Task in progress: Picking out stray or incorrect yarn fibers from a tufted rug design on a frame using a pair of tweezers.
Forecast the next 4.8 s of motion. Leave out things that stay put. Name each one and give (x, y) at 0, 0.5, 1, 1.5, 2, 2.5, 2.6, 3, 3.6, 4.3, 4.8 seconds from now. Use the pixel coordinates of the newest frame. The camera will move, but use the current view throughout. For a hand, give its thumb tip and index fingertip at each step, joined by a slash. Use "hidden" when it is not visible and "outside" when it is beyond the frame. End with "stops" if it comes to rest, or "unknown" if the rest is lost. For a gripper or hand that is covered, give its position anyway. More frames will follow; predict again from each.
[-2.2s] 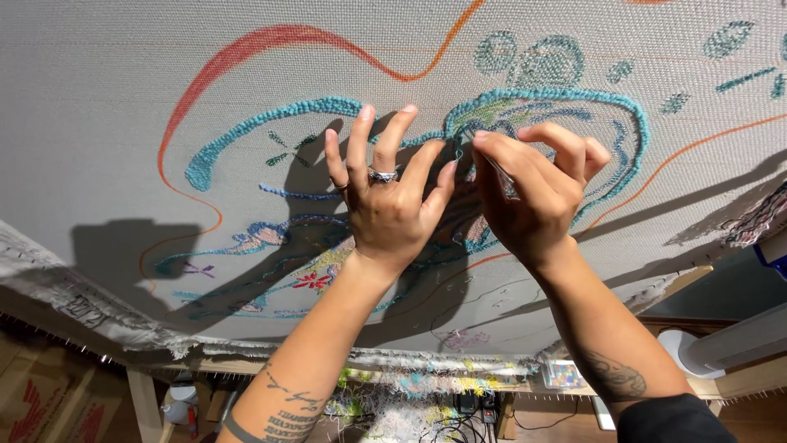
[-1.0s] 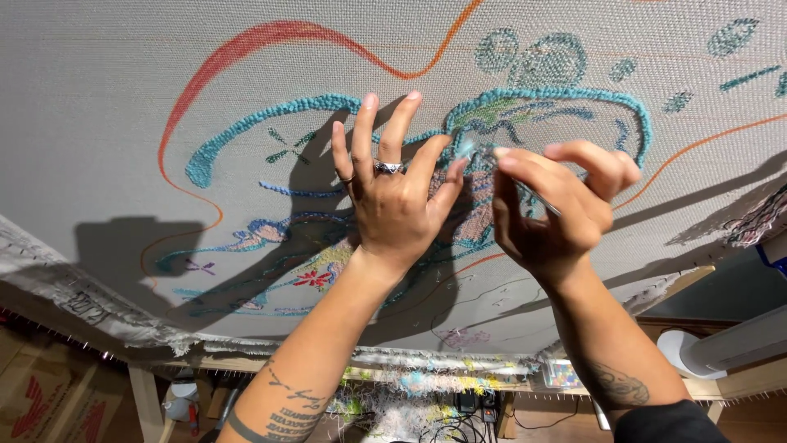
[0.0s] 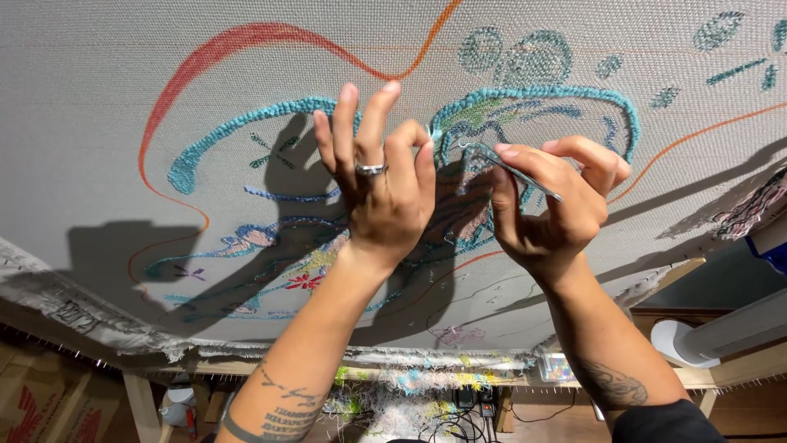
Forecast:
metal tweezers: (519, 174) (474, 154) (537, 193) (480, 158) (540, 185) (554, 186) (558, 185) (564, 186) (555, 187) (515, 178) (477, 164)
left hand: (431, 136)/(421, 134) (418, 173)/(428, 165) (442, 190)/(424, 208) (439, 183)/(434, 172) (465, 150)/(437, 136) (438, 110)/(440, 127) (439, 119)/(439, 129) (429, 155)/(425, 161) (449, 134)/(445, 135) (418, 158)/(412, 164) (433, 188)/(428, 182)
right hand: (498, 171)/(502, 152) (458, 149)/(458, 134) (507, 176)/(516, 167) (465, 160)/(464, 140) (516, 177)/(520, 162) (530, 181)/(536, 163) (536, 182)/(540, 164) (541, 181)/(544, 164) (532, 181)/(538, 163) (490, 176)/(496, 159) (460, 163)/(464, 147)

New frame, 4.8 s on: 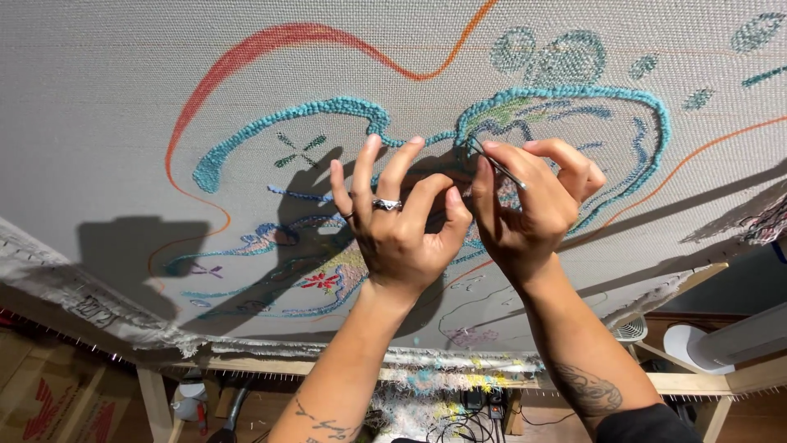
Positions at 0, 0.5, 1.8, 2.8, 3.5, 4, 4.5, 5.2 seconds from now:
metal tweezers: (498, 165) (517, 201) (497, 171) (499, 213) (502, 218) (488, 198) (489, 187) (492, 187)
left hand: (453, 187)/(448, 182) (460, 182)/(455, 162) (456, 184)/(450, 165) (447, 186)/(448, 170) (446, 188)/(446, 175) (443, 190)/(444, 176) stops
right hand: (481, 163)/(486, 148) (492, 193)/(494, 179) (484, 168)/(486, 152) (476, 197)/(477, 186) (471, 213)/(482, 193) (468, 187)/(472, 171) (476, 177)/(479, 160) (478, 176)/(480, 160)

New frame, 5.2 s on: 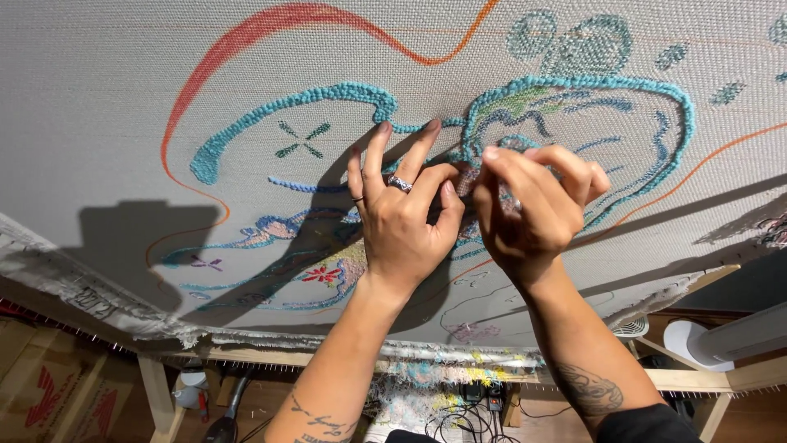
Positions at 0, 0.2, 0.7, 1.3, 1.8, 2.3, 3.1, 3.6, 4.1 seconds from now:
metal tweezers: (500, 182) (508, 210) (492, 207) (496, 203) (494, 187) (493, 188) (572, 204) (632, 208) (618, 179)
left hand: (450, 186)/(452, 176) (451, 187)/(452, 173) (450, 189)/(451, 176) (451, 188)/(452, 180) (452, 188)/(450, 180) (451, 190)/(452, 181) (479, 189)/(467, 199) (527, 149)/(522, 149) (536, 154)/(535, 152)
right hand: (486, 170)/(489, 153) (486, 188)/(487, 177) (465, 197)/(474, 183) (477, 186)/(478, 173) (476, 186)/(481, 164) (479, 188)/(483, 169) (549, 196)/(557, 180) (611, 203)/(622, 184) (598, 173)/(622, 162)

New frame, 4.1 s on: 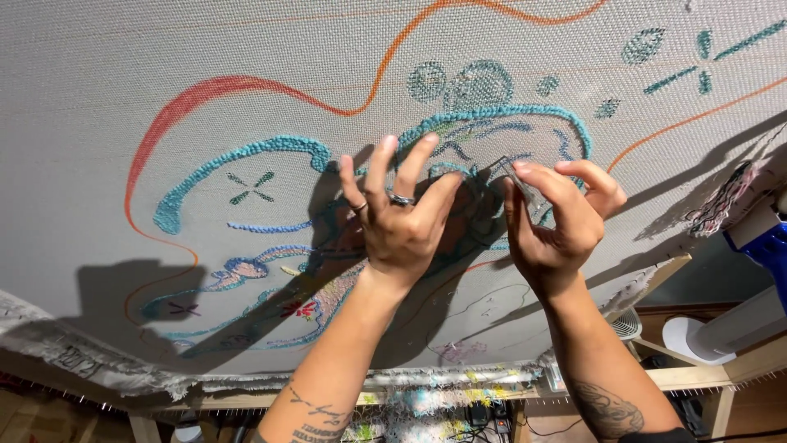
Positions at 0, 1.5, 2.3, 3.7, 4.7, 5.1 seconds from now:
metal tweezers: (520, 186) (502, 237) (500, 240) (510, 257) (519, 268) (523, 264)
left hand: (457, 172)/(454, 170) (481, 224)/(484, 187) (476, 231)/(480, 189) (481, 232)/(478, 203) (488, 234)/(476, 226) (484, 217)/(479, 218)
right hand: (506, 182)/(518, 172) (491, 231)/(500, 230) (494, 232)/(499, 236) (499, 249)/(507, 248) (503, 253)/(512, 257) (507, 250)/(517, 253)

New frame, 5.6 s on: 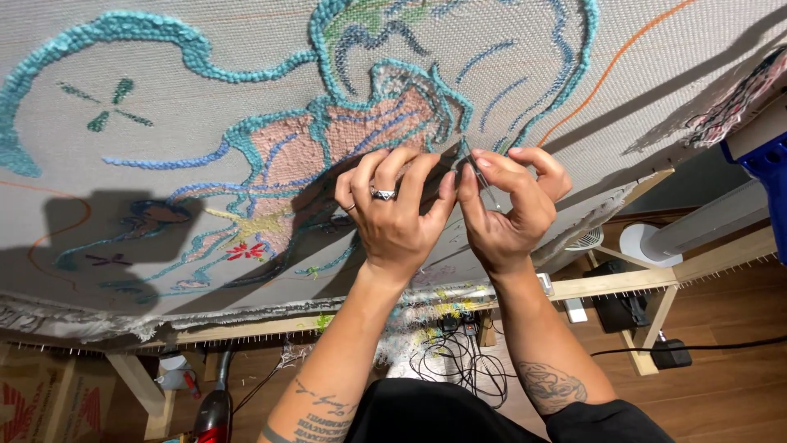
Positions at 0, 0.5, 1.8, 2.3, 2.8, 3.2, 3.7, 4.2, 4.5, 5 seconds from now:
metal tweezers: (481, 177) (476, 185) (487, 182) (478, 172) (485, 178) (482, 189) (479, 174) (478, 174) (476, 214) (484, 178)
left hand: (452, 169)/(438, 154) (445, 176)/(432, 136) (448, 183)/(437, 140) stops
right hand: (464, 163)/(474, 166) (461, 171)/(471, 174) (467, 162)/(473, 166) (460, 159)/(469, 162) (468, 165)/(478, 165) (464, 169)/(469, 170) (466, 158)/(473, 162) (464, 158)/(474, 160) (453, 191)/(462, 195) (467, 162)/(476, 164)

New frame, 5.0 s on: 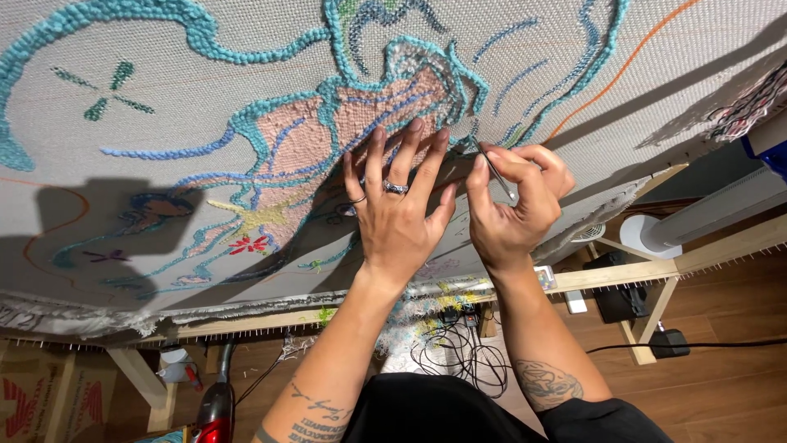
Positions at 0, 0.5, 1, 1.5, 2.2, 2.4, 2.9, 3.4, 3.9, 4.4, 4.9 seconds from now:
metal tweezers: (494, 171) (491, 172) (494, 182) (491, 192) (482, 203) (488, 186) (478, 214) (478, 190) (479, 184) (482, 190) (484, 198)
right hand: (476, 154)/(486, 156) (474, 154)/(484, 156) (474, 165)/(484, 166) (470, 172)/(476, 175) (459, 182)/(467, 182) (471, 168)/(479, 169) (452, 196)/(462, 197) (461, 170)/(466, 171) (466, 164)/(472, 164) (467, 170)/(475, 172) (468, 177)/(471, 177)

